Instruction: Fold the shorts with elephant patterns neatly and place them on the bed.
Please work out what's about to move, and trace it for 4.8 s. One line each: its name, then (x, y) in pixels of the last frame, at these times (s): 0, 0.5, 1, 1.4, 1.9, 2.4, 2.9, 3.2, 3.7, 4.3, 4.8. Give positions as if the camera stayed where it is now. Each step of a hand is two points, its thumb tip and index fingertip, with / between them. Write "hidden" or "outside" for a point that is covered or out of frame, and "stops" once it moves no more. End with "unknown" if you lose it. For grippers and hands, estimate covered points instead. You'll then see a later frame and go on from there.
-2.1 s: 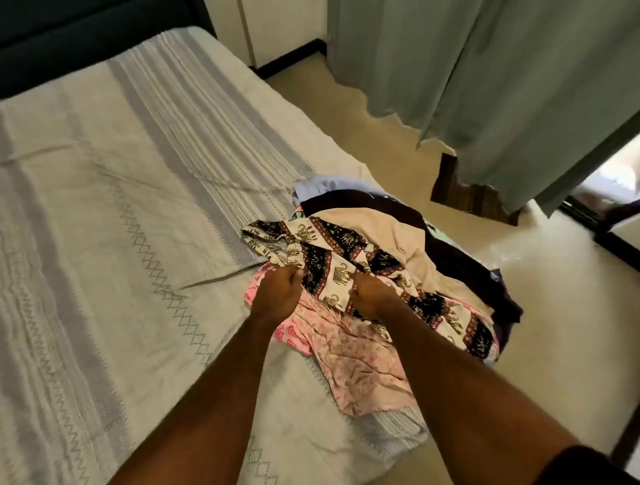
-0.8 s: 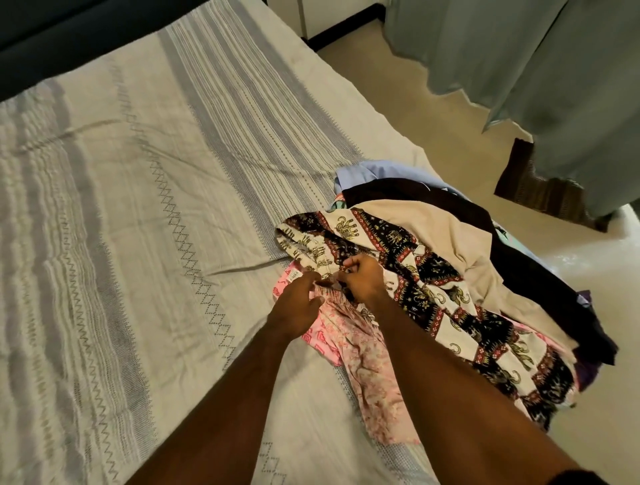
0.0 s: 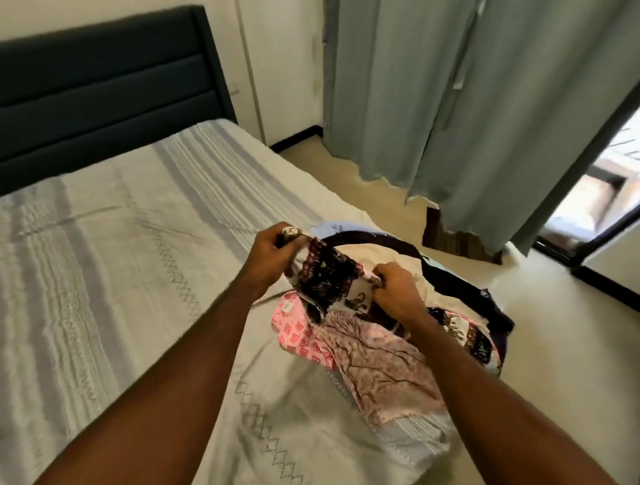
elephant-patterned shorts: (345, 283) (103, 429) outside outside outside outside outside outside outside outside outside
left hand: (302, 242)/(299, 246) outside outside outside outside outside outside outside outside outside (304, 454)/(294, 415)
right hand: (377, 291)/(374, 285) (308, 357)/(305, 346) (108, 420)/(117, 438) (56, 410)/(95, 412) (193, 407)/(183, 407) (144, 277)/(149, 270) outside/(171, 446) outside outside outside (388, 457)/(390, 459)

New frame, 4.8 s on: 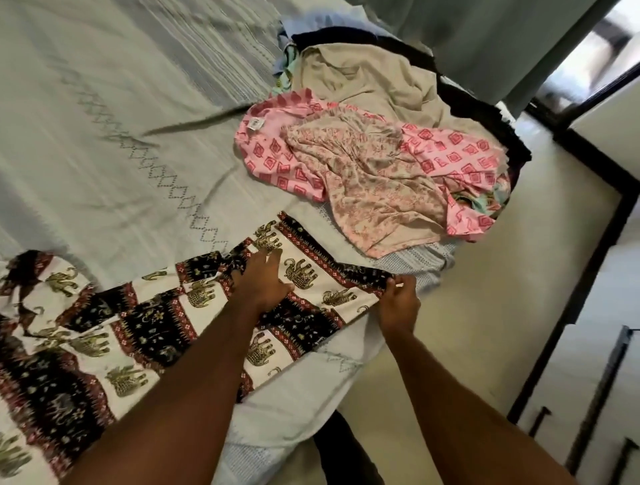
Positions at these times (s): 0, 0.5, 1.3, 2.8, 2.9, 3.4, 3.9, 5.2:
elephant-patterned shorts: (160, 335) (167, 327) (179, 309) (25, 393) (26, 389) outside outside (63, 266)
left hand: (295, 284)/(279, 247) (289, 235)/(275, 214) (306, 222)/(298, 209) outside outside outside outside (75, 211)/(74, 198)
right hand: (396, 281)/(396, 284) (360, 269)/(376, 278) (374, 267)/(386, 274) outside outside outside outside (173, 144)/(185, 150)

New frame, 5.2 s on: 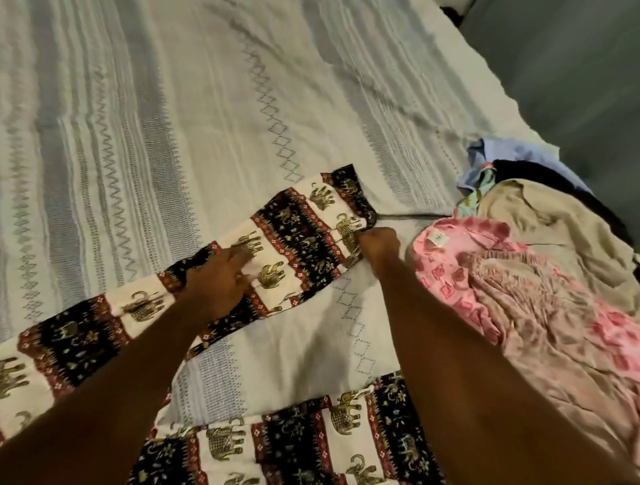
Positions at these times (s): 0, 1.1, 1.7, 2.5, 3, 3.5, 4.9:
elephant-patterned shorts: (210, 325) (278, 285) (232, 287) (231, 311) (219, 360) (204, 449) outside
left hand: (249, 274)/(248, 255) (290, 232)/(262, 207) (190, 214)/(186, 211) (221, 341)/(204, 337) (152, 403)/(166, 352) (143, 406)/(129, 388) outside
right hand: (356, 232)/(359, 238) (391, 204)/(394, 202) (361, 157)/(364, 154) (409, 260)/(409, 266) unknown

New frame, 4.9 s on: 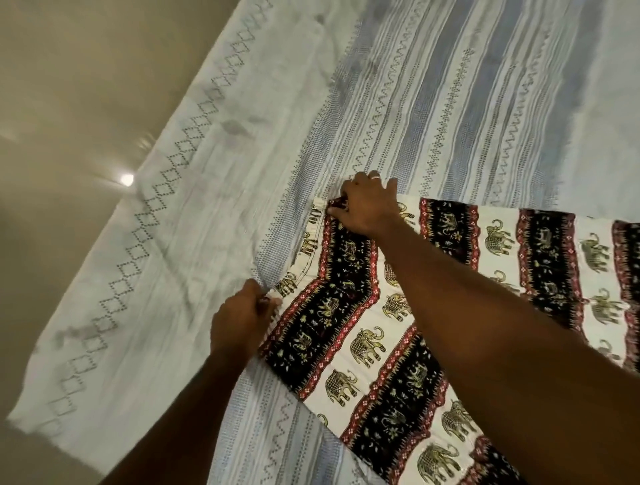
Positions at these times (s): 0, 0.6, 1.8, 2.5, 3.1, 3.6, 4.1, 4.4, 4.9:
elephant-patterned shorts: (415, 335) (415, 371) (472, 454) (487, 388) (515, 392) (528, 410) (555, 462) (528, 480) (504, 475)
left hand: (277, 297)/(262, 296) (273, 248)/(310, 282) (324, 340)/(316, 322) (514, 334)/(495, 304) (513, 315)/(506, 303) (520, 342)/(524, 321) (521, 437)/(538, 430) outside/(490, 468) outside
right hand: (329, 210)/(347, 191) (334, 257)/(335, 253) (403, 404)/(398, 372) (638, 304)/(634, 291) outside outside outside outside outside

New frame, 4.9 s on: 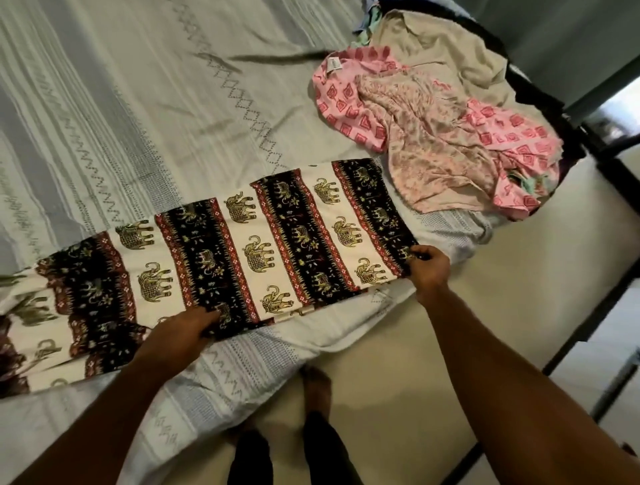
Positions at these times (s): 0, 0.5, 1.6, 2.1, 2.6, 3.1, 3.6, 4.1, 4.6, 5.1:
elephant-patterned shorts: (215, 270) (211, 277) (125, 302) (98, 305) (97, 305) (108, 298) (115, 281) (166, 278) (201, 274) (212, 270)
left hand: (211, 338)/(218, 314) (213, 349)/(210, 336) outside outside outside outside outside (53, 279)/(55, 272) (76, 264)/(77, 267) (13, 288)/(46, 274)
right hand: (406, 265)/(409, 250) (364, 290)/(364, 278) outside outside outside outside outside (62, 332)/(86, 328) (102, 338)/(119, 338) (11, 391)/(75, 347)

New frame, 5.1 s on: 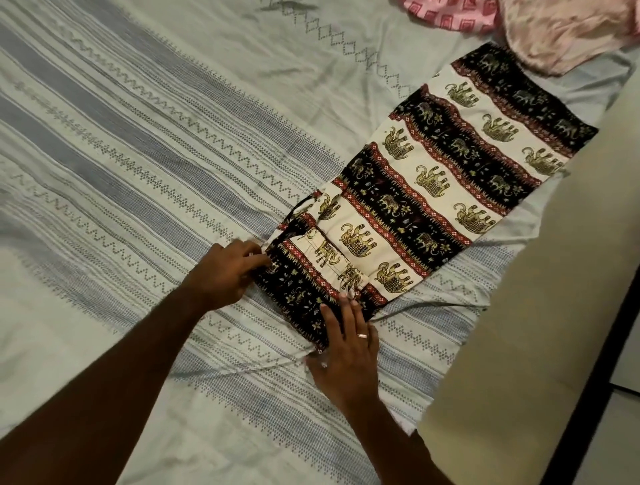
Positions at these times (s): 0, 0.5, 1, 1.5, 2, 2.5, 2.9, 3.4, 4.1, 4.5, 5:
elephant-patterned shorts: (420, 195) (425, 195) (454, 168) (460, 165) (457, 167) (455, 170) (456, 172) (464, 170) (495, 135) (484, 139) (481, 143)
left hand: (249, 282)/(268, 261) (255, 274)/(269, 263) (366, 172)/(359, 178) (378, 164)/(360, 179) (365, 156)/(347, 175) (337, 167)/(325, 192) (323, 227)/(340, 195) (328, 194)/(346, 192) (472, 84)/(443, 103) (444, 95)/(420, 105) (435, 91)/(414, 108)
right hand: (302, 358)/(328, 308) (324, 346)/(325, 306) (433, 251)/(422, 247) (430, 240)/(420, 250) (451, 261)/(437, 266) (434, 265)/(432, 275) (390, 285)/(420, 263) (424, 284)/(418, 265) (520, 181)/(513, 189) (519, 191)/(507, 202) (533, 189)/(515, 202)

